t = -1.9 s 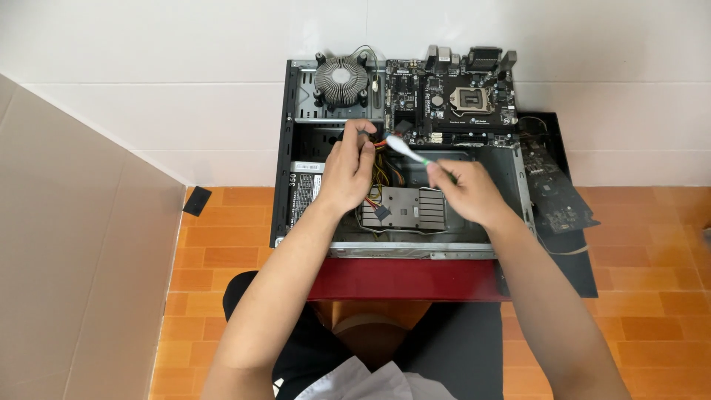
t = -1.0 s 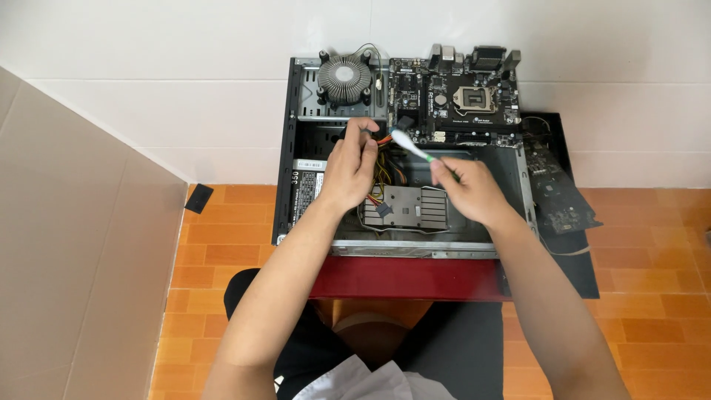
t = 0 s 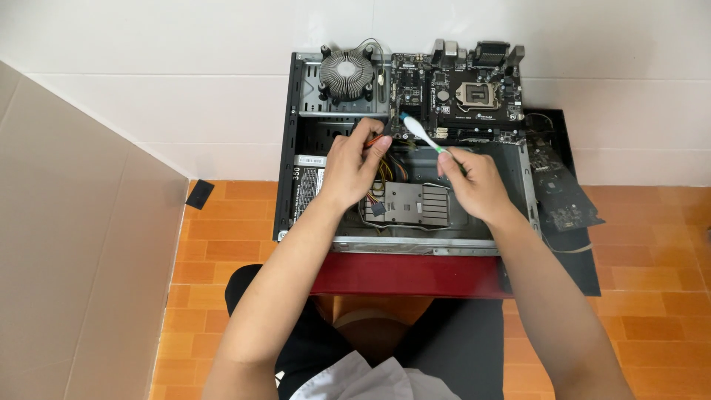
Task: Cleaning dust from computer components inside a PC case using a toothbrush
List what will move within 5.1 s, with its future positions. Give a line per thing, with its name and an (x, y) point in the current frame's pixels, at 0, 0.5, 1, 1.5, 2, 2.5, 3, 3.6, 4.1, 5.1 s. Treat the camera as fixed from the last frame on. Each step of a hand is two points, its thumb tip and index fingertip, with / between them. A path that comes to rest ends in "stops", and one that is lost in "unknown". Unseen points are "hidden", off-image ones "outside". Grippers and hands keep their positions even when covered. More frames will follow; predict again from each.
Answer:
green and white toothbrush: (441, 151) (435, 154) (436, 157) (431, 159) (440, 146) (502, 124) (651, 166) (591, 189) (683, 175) (512, 128)
black graphics card board: (560, 183) (560, 183) (560, 183) (560, 183) (560, 183) (560, 183) (560, 183) (555, 178) (615, 149) (412, 114)
multicolored power cable bundle: (384, 162) (384, 168) (387, 168) (379, 163) (380, 162) (398, 168) (407, 171) (406, 175) (386, 180) (386, 180)
left hand: (386, 138)/(384, 139) (385, 143)/(383, 158) (396, 150)/(388, 170) (406, 179)/(407, 178) (405, 197)/(409, 202) (415, 147)/(425, 141) (411, 157)/(420, 147) (408, 156)/(418, 142) (402, 147)/(409, 130) (335, 106)/(344, 88)
right hand: (441, 158)/(437, 180) (436, 163)/(437, 185) (430, 165)/(447, 187) (430, 174)/(426, 170) (441, 165)/(444, 167) (483, 138)/(494, 154) (636, 145)/(631, 158) (547, 222)/(594, 209) (604, 205)/(661, 194) (465, 154)/(504, 143)

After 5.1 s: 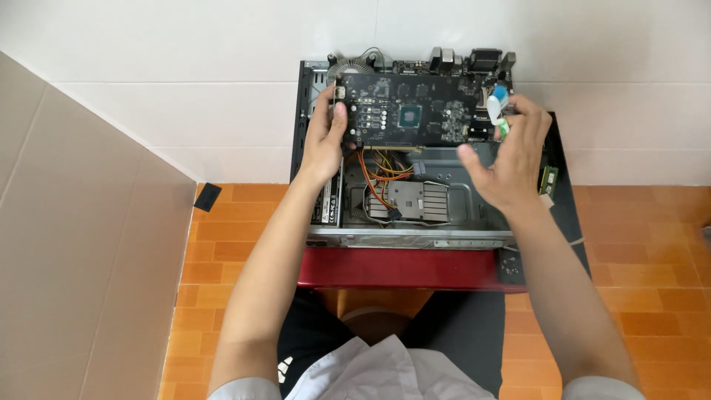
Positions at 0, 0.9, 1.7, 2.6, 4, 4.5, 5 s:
green and white toothbrush: (501, 122) (458, 134) (441, 146) (433, 154) (440, 150) (448, 142) (438, 149)
black graphics card board: (409, 111) (399, 117) (406, 124) (409, 127) (410, 133) (405, 127) (403, 119)
left hand: (338, 104)/(346, 88) (340, 127)/(332, 92) (346, 128)/(340, 105) (350, 127)/(344, 101) (355, 130)/(350, 103) (345, 128)/(341, 104) (337, 121)/(332, 97)
right hand: (458, 147)/(494, 137) (458, 144)/(453, 167) (442, 153)/(443, 179) (436, 160)/(440, 183) (441, 157)/(446, 179) (450, 150)/(450, 174) (444, 154)/(447, 179)

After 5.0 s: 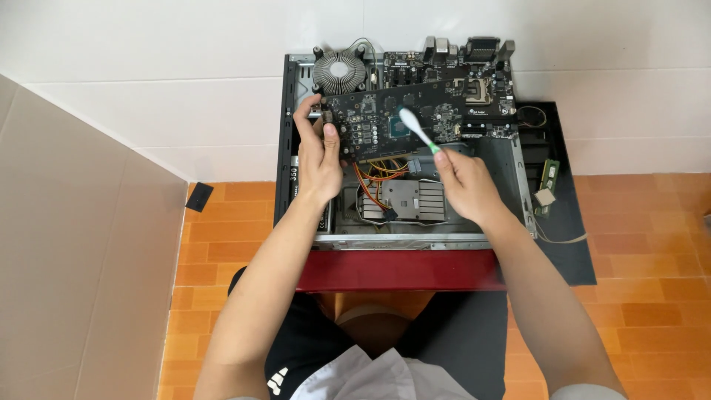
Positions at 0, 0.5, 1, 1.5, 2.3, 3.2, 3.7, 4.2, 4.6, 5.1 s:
green and white toothbrush: (434, 149) (434, 148) (439, 146) (442, 141) (430, 152) (430, 150) (428, 153) (413, 164) stops
black graphics card board: (396, 119) (394, 122) (393, 117) (394, 117) (389, 114) (390, 113) (392, 120) (393, 120) (400, 129) (408, 137)
left hand: (324, 123)/(318, 97) (323, 128)/(319, 104) (317, 123)/(314, 100) (318, 121)/(314, 97) (312, 125)/(309, 102) (311, 121)/(306, 98) (319, 120)/(315, 96) (322, 130)/(319, 107) (336, 134)/(332, 107) (347, 140)/(345, 110)
right hand: (440, 154)/(444, 181) (439, 154)/(443, 179) (441, 154)/(443, 181) (444, 150)/(446, 177) (436, 155)/(441, 182) (431, 159)/(435, 182) (430, 161)/(441, 185) (418, 172)/(434, 191) stops

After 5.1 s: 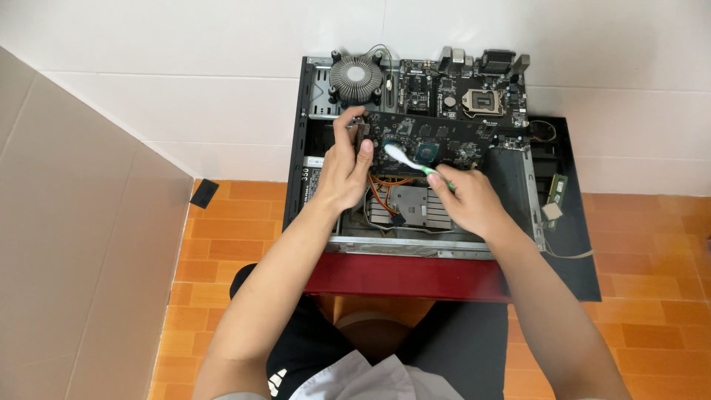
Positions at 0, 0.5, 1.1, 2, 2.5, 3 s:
green and white toothbrush: (429, 171) (431, 168) (440, 160) (436, 163) (439, 162) (434, 166)
black graphics card board: (423, 142) (420, 137) (415, 132) (413, 126) stops
left hand: (363, 142)/(362, 113) (357, 139)/(354, 111) (345, 136)/(342, 110) stops

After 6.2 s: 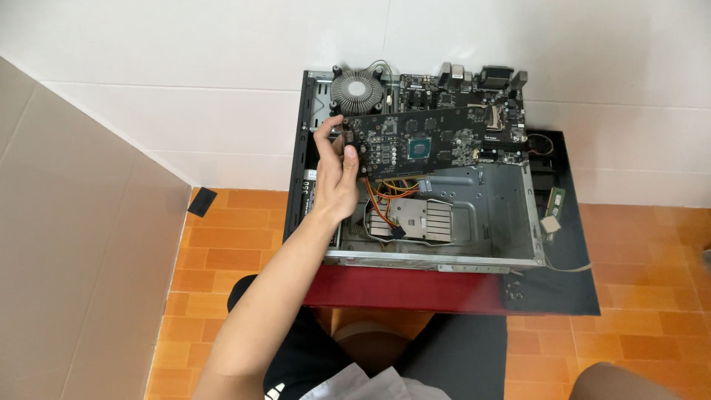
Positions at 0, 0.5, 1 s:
green and white toothbrush: hidden (512, 167) (523, 134)
black graphics card board: (411, 142) (404, 120) (435, 124)
left hand: (343, 147)/(341, 123) (330, 145)/(323, 121) (348, 147)/(342, 127)

